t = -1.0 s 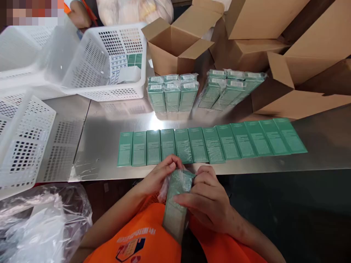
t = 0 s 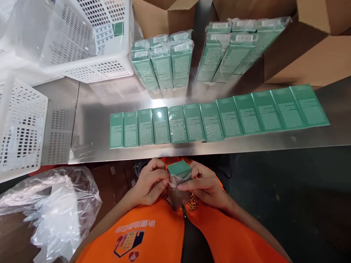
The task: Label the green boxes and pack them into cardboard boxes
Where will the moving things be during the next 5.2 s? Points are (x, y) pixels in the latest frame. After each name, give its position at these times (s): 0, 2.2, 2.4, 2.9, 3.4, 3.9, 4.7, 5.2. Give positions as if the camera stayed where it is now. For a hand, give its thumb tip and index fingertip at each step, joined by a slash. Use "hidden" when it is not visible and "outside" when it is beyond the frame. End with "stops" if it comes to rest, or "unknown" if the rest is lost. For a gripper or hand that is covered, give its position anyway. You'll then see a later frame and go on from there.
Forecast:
green box: (179, 179) (120, 98) stops
green box: (145, 71) (131, 75) (121, 118) (153, 160) (164, 170) (174, 174) (171, 176) (175, 172)
bunch of clear plastic wrappers: hidden hidden (104, 142) (142, 166) (156, 178) (158, 185) (153, 174) (161, 173)
left hand: (166, 179)/(168, 183) (105, 152)/(122, 156) (80, 125)/(115, 111) (157, 151)/(159, 142) (157, 158)/(160, 155) (163, 165)/(160, 170) (168, 185)/(168, 168) (173, 180)/(177, 167)
right hand: (188, 185)/(179, 189) (137, 82)/(130, 66) (130, 127)/(113, 70) (159, 156)/(158, 143) (169, 162)/(173, 162) (184, 172)/(184, 174) (181, 163)/(184, 169) (181, 178)/(179, 167)

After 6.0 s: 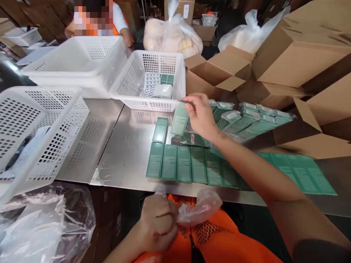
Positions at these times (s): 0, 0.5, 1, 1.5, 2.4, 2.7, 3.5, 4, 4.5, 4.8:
green box: (180, 118) (174, 129) stops
green box: (193, 140) (191, 136) (191, 129) (212, 192) (228, 209) (232, 212) (225, 217) (215, 231) (219, 242) (215, 247)
bunch of clear plastic wrappers: (192, 209) (170, 200) (191, 194) (195, 211) (198, 225) (203, 227) (205, 232) (196, 243) (196, 254) (194, 257)
left hand: (173, 221)/(173, 233) (166, 191)/(154, 206) (196, 173)/(188, 177) (209, 176)/(214, 163) (237, 233)/(224, 217) (235, 228)/(234, 217) (216, 214)/(214, 201) (203, 202)/(205, 194) (200, 212)/(193, 211) (198, 220)/(193, 223)
right hand: (189, 101)/(184, 99) (185, 145)/(184, 131) (198, 136)/(194, 121) (226, 174)/(223, 155) (240, 192)/(217, 174) (239, 206)/(223, 198) (241, 210)/(236, 210) (222, 221)/(210, 223) (229, 237)/(222, 234) (224, 249)/(215, 250)

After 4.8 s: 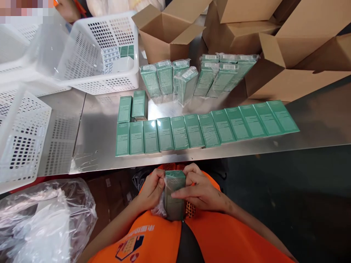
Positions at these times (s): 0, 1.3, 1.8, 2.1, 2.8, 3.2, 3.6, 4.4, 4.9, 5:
green box: (175, 194) (166, 109) (150, 102) (152, 102) (149, 104) stops
green box: (187, 85) (187, 85) (187, 85) (187, 85) (187, 85) (187, 85) (187, 85) (192, 75) (172, 130) (176, 133)
bunch of clear plastic wrappers: (160, 205) (161, 192) (119, 140) (125, 141) (114, 142) (120, 142) (111, 143) (98, 143) (154, 146) (149, 142)
left hand: (162, 179)/(163, 182) (148, 193)/(138, 194) (121, 143)/(118, 156) (138, 118)/(142, 109) (116, 116)/(112, 112) (118, 117)/(118, 118) (115, 118)/(116, 123) (91, 114)/(89, 110) (160, 122)/(154, 107) (154, 120)/(153, 114)
right hand: (181, 194)/(173, 196) (157, 85)/(160, 90) (148, 102)/(153, 93) (146, 104)/(152, 91) (153, 112)/(154, 100) (294, 106)/(306, 108) (264, 118)/(277, 121) (197, 86)/(207, 57) (175, 139)/(181, 125) (176, 141)/(179, 128)

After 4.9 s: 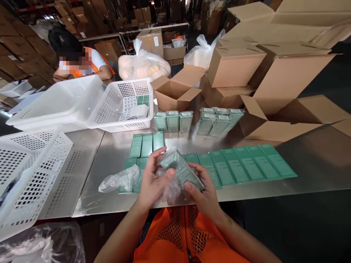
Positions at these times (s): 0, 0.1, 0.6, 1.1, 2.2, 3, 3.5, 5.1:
green box: (182, 172) (186, 175) (195, 184) (191, 191) (175, 186) (159, 174) (175, 140) (174, 142)
bunch of clear plastic wrappers: (171, 191) (166, 187) (154, 205) (161, 205) (138, 186) (127, 181) (114, 167) (149, 169)
clear plastic wrapper: hidden hidden (178, 184) (184, 196) (177, 186) (201, 185) (186, 168) hidden
left hand: (174, 167)/(168, 152) (168, 165)/(168, 159) (162, 176)/(161, 188) (171, 186)/(174, 172) (145, 159)/(156, 153) (156, 162)/(147, 163) (114, 171)/(107, 162) (144, 162)/(139, 150)
right hand: (186, 182)/(189, 166) (187, 184)/(188, 169) (205, 193)/(201, 178) (200, 199)/(198, 188) (192, 193)/(192, 187) (189, 169)/(193, 159) (170, 138)/(177, 144) (152, 198)/(155, 196)

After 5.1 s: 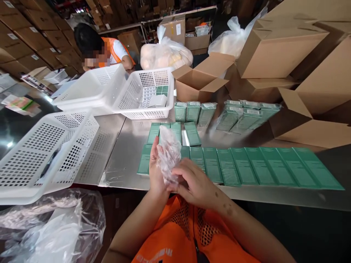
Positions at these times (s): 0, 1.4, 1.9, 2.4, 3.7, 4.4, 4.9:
green box: (207, 115) (207, 115) (207, 115) (183, 104) (199, 220) (207, 239) (200, 232)
clear plastic wrapper: hidden hidden hidden hidden (209, 209) (214, 227) (203, 217)
right hand: (172, 181)/(174, 179) (150, 171)/(155, 176) (190, 148)/(189, 142) (182, 104)/(172, 90) (231, 196)/(222, 195) unknown

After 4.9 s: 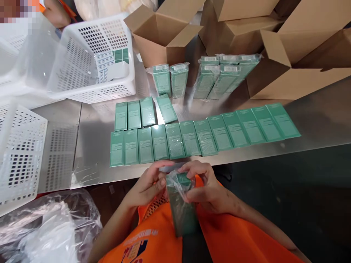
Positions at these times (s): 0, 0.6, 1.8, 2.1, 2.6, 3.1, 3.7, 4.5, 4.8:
green box: (166, 108) (166, 108) (166, 108) (166, 108) (166, 108) (166, 108) (166, 108) (159, 105) (156, 105)
green box: (182, 203) (181, 201) (194, 191) (189, 184) (163, 185) (177, 171) (189, 94) (179, 97) (168, 101)
clear plastic wrapper: (180, 196) (177, 197) (191, 194) (187, 192) (165, 190) (180, 187) (148, 141) (149, 139) (149, 143)
left hand: (165, 181)/(172, 172) (163, 177)/(172, 178) (180, 182)/(184, 189) (174, 171)/(173, 180) (149, 163)/(153, 174) (170, 182)/(164, 190) (149, 115)/(150, 116) (164, 121)/(167, 110) (159, 120)/(161, 116)
right hand: (187, 192)/(184, 201) (186, 201)/(181, 205) (196, 195)/(199, 190) (196, 173)/(186, 157) (161, 166)/(166, 155) (179, 167)/(174, 151) (194, 79)/(202, 78) (183, 115)/(177, 97) (169, 122)/(167, 113)

